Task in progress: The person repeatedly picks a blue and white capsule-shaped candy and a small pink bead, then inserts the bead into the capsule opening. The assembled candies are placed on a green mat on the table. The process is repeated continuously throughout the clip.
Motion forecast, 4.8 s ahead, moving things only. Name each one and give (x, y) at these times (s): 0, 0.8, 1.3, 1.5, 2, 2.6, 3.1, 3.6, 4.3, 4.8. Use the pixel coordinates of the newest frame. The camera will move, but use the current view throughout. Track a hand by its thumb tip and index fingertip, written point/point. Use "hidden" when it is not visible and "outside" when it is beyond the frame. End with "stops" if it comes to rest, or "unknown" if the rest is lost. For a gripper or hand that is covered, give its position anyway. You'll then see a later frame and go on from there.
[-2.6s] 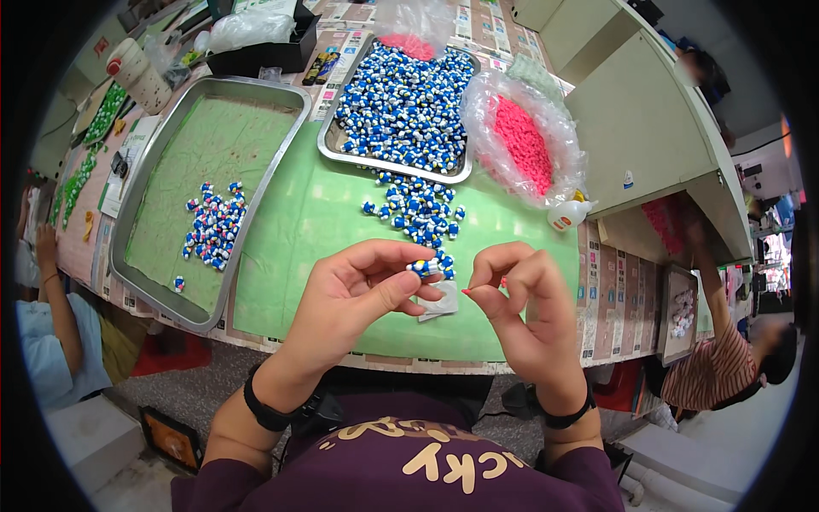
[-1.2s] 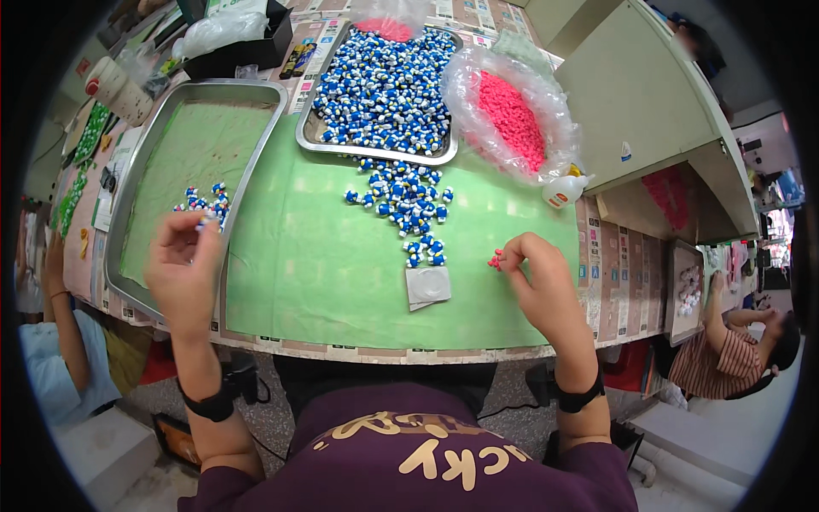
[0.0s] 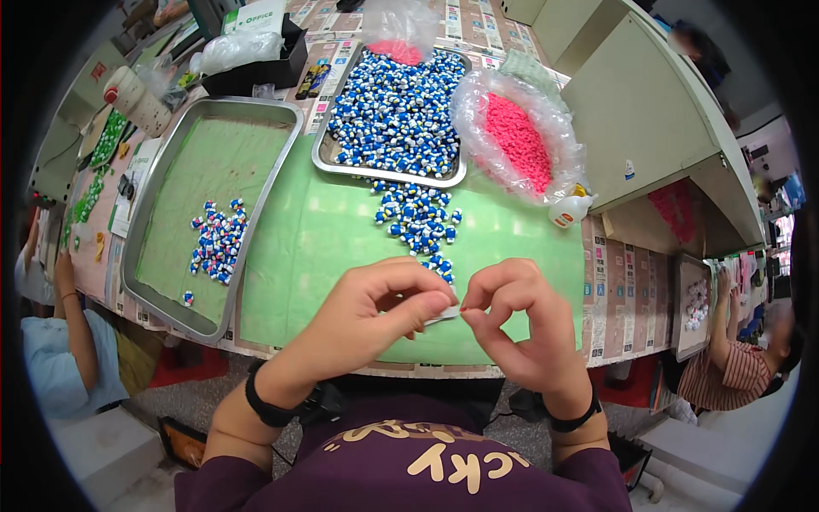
blue and white capsule candy: hidden (423, 308) (416, 294) (413, 288) (406, 274) (442, 283) (409, 282) hidden hidden hidden
small pink bead: (459, 311) (453, 309) (462, 300) (460, 299) (455, 295) (442, 288) hidden hidden hidden hidden
left hand: (440, 301)/(447, 299) (442, 313)/(442, 306) (445, 306)/(449, 294) (397, 290)/(410, 274) (392, 291)/(394, 257) (433, 304)/(430, 269) (395, 293)/(388, 279) (217, 239)/(211, 224) (421, 274)/(421, 264) (387, 270)/(401, 258)
right hand: (470, 317)/(486, 314) (463, 312)/(492, 308) (471, 305)/(500, 297) (478, 295)/(472, 295) (470, 295)/(473, 294) (452, 285)/(485, 294) (477, 280)/(517, 271) (508, 287)/(511, 283) (502, 299)/(502, 292) (501, 301)/(507, 289)

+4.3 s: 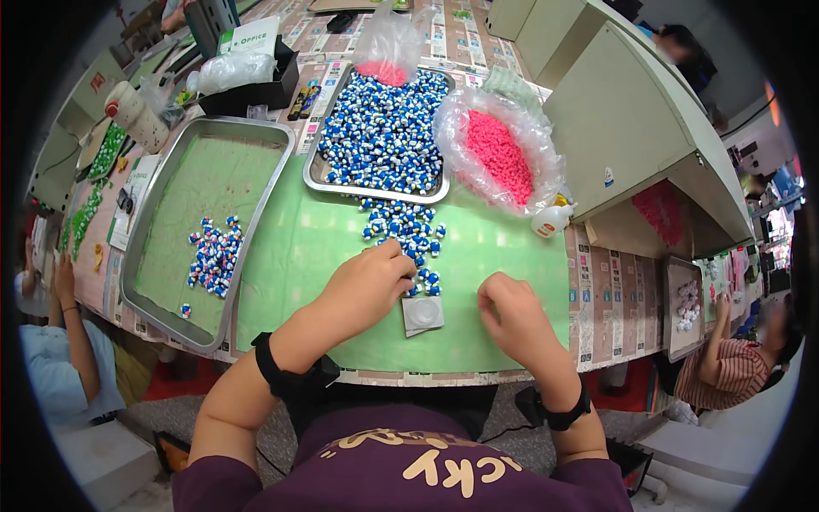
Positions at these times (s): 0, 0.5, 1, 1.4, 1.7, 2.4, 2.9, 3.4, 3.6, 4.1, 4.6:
blue and white capsule candy: (409, 288) hidden hidden hidden hidden hidden (370, 283) (377, 286) (387, 291) (414, 292) (411, 297)
small pink bead: hidden hidden hidden hidden hidden hidden hidden hidden (445, 308) (421, 296) (423, 300)
left hand: (408, 286)/(408, 277) (375, 283)/(388, 271) (418, 319)/(430, 314) (418, 318)/(431, 317) (415, 327)/(427, 334) (418, 313)/(430, 318) (368, 293)/(379, 266) (368, 301)/(377, 269) (380, 304)/(389, 273) (408, 310)/(408, 277) (408, 315)/(407, 294)
right hand: (487, 309)/(487, 301) (485, 310)/(489, 298) (436, 323)/(439, 323) (430, 326)/(444, 316) (417, 346)/(433, 338) (435, 332)/(447, 333) (466, 304)/(458, 302) (458, 305)/(453, 305) (457, 309)/(473, 303) (429, 295)/(457, 295) (423, 300)/(458, 299)

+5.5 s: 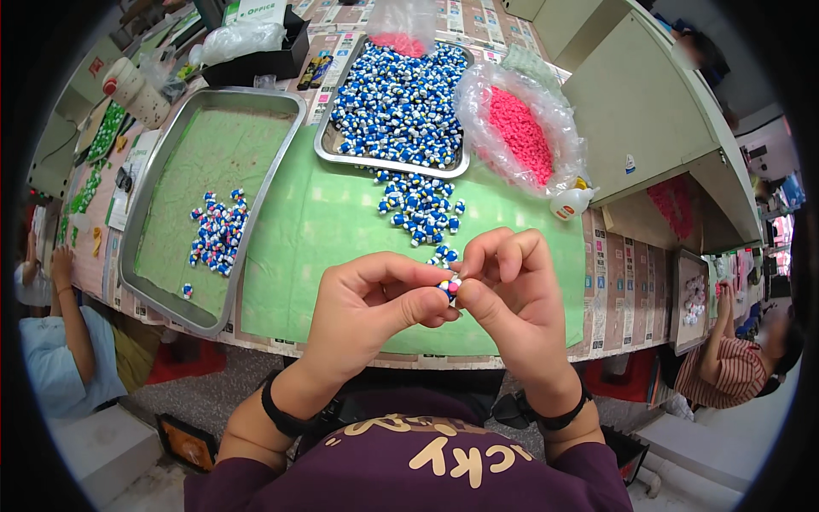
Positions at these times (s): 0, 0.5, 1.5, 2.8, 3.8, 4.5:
blue and white capsule candy: (449, 291) (447, 296) (442, 290) (427, 287) hidden hidden
small pink bead: (453, 289) (455, 291) (443, 291) (423, 291) hidden hidden
blue and white capsule candy: hidden hidden (432, 264) (432, 264) (432, 264) (410, 265)
left hand: (437, 297)/(443, 273) (428, 284)/(437, 282) (438, 311)/(434, 291) (420, 301)/(413, 286) (278, 231)/(275, 218) (411, 266)/(403, 259)
right hand: (456, 292)/(500, 273) (460, 294)/(498, 274) (450, 302)/(492, 308) (472, 288)/(502, 297) (511, 279)/(517, 277) (511, 283)/(518, 281)

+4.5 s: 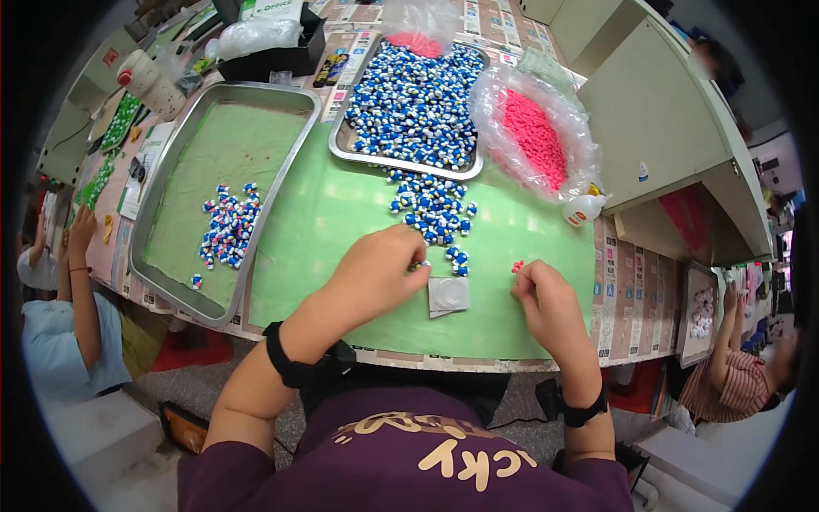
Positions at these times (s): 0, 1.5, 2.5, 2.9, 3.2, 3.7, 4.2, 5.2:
blue and white capsule candy: (421, 265) (438, 271) (211, 228) hidden hidden hidden hidden hidden
blue and white capsule candy: hidden hidden (452, 253) (452, 253) (441, 254) (418, 255) hidden hidden
left hand: (422, 267)/(415, 259) (438, 288)/(436, 257) (216, 228)/(208, 218) (395, 238)/(400, 223) (447, 262)/(453, 252) (408, 266)/(429, 254) (453, 313)/(457, 311) (443, 292)/(447, 277)
right hand: (521, 288)/(528, 286) (461, 288)/(511, 288) (532, 273)/(539, 270) (525, 271)/(525, 271) (522, 285)/(520, 284) (513, 288)/(514, 283) (469, 312)/(497, 314) (466, 282)/(484, 271)

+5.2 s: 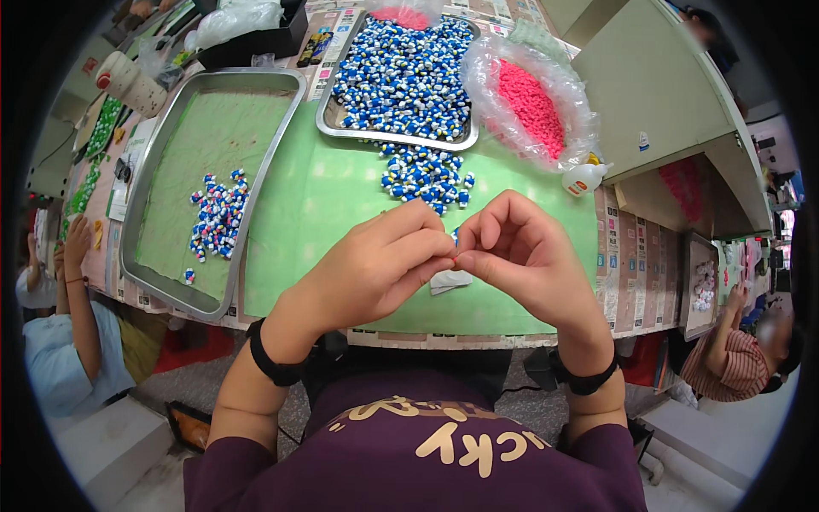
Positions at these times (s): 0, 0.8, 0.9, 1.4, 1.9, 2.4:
blue and white capsule candy: hidden (404, 252) (403, 249) (429, 240) (437, 253) (196, 215)
left hand: (442, 268)/(445, 252) (408, 265)/(412, 246) (409, 264)/(412, 244) (428, 259)/(427, 224) (438, 274)/(438, 248) (199, 217)/(193, 209)
right hand: (465, 256)/(484, 244) (475, 261)/(483, 252) (476, 262)/(483, 253) (460, 251)/(498, 257) (445, 260)/(486, 264) (538, 238)/(545, 233)

